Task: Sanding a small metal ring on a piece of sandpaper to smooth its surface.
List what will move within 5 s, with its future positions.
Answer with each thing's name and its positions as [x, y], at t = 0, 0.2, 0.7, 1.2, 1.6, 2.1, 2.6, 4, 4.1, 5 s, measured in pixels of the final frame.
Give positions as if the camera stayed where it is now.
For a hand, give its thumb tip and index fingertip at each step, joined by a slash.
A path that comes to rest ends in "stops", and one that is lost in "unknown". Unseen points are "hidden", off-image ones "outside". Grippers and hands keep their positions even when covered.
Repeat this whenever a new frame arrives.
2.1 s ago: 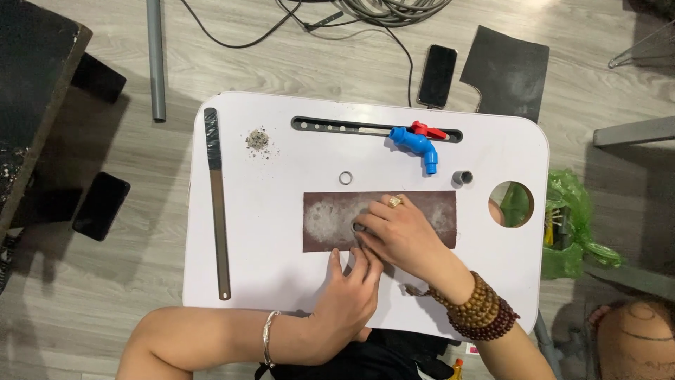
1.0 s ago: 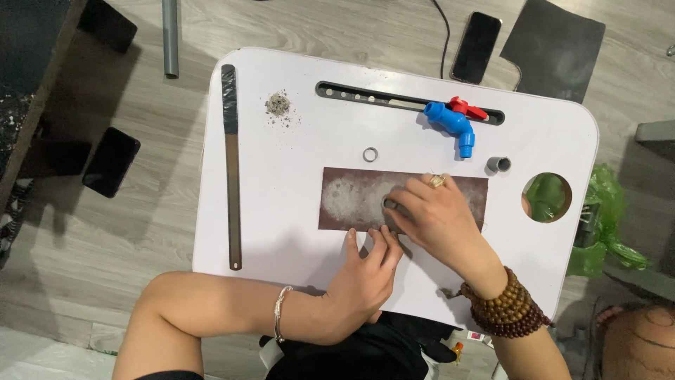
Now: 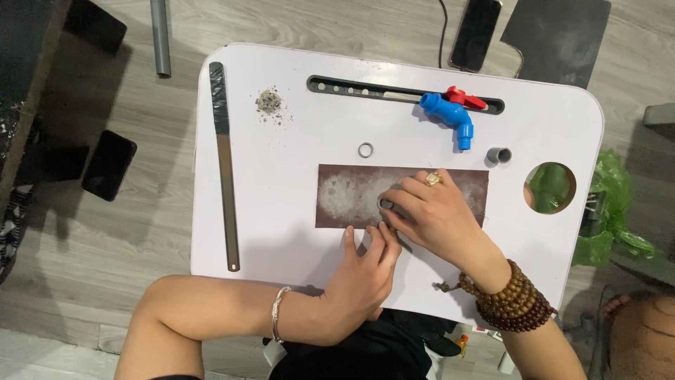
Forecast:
small gray ring: [386, 202] [380, 193] [385, 204] [387, 188] [379, 191] [387, 204] [382, 187] [375, 204] [388, 199] [381, 199]

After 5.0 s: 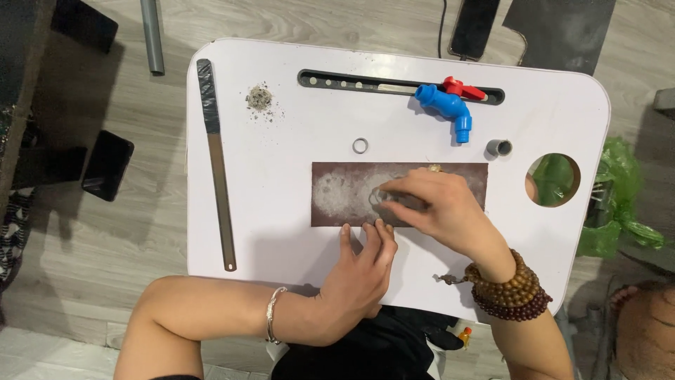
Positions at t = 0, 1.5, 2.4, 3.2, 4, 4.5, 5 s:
small gray ring: [379, 195] [430, 176] [399, 204] [394, 202] [341, 191] [351, 175] [359, 162]
left hand: [371, 288]/[376, 235] [389, 291]/[381, 224] [394, 224]/[394, 199] [386, 222]/[387, 204] [336, 206]/[346, 180] [349, 189]/[352, 164] [357, 176]/[361, 153]
right hand: [389, 210]/[383, 193] [444, 184]/[429, 168] [410, 200]/[398, 192] [404, 209]/[395, 188] [400, 215]/[392, 159] [396, 209]/[389, 153] [394, 205]/[388, 151]

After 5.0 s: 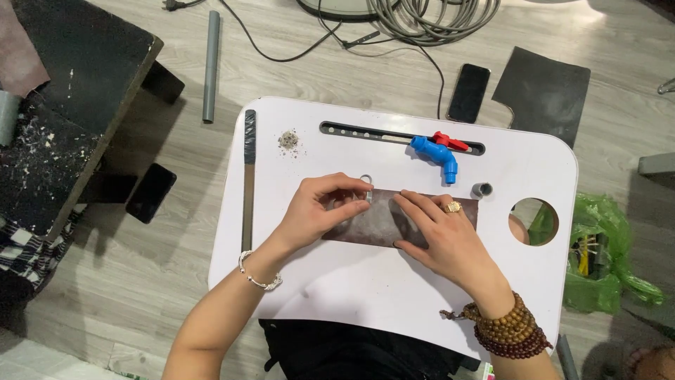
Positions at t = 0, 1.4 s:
small gray ring: [369, 196] [378, 207]
left hand: [367, 206]/[371, 190] [365, 235]/[366, 185]
right hand: [399, 244]/[394, 196] [381, 218]/[382, 199]

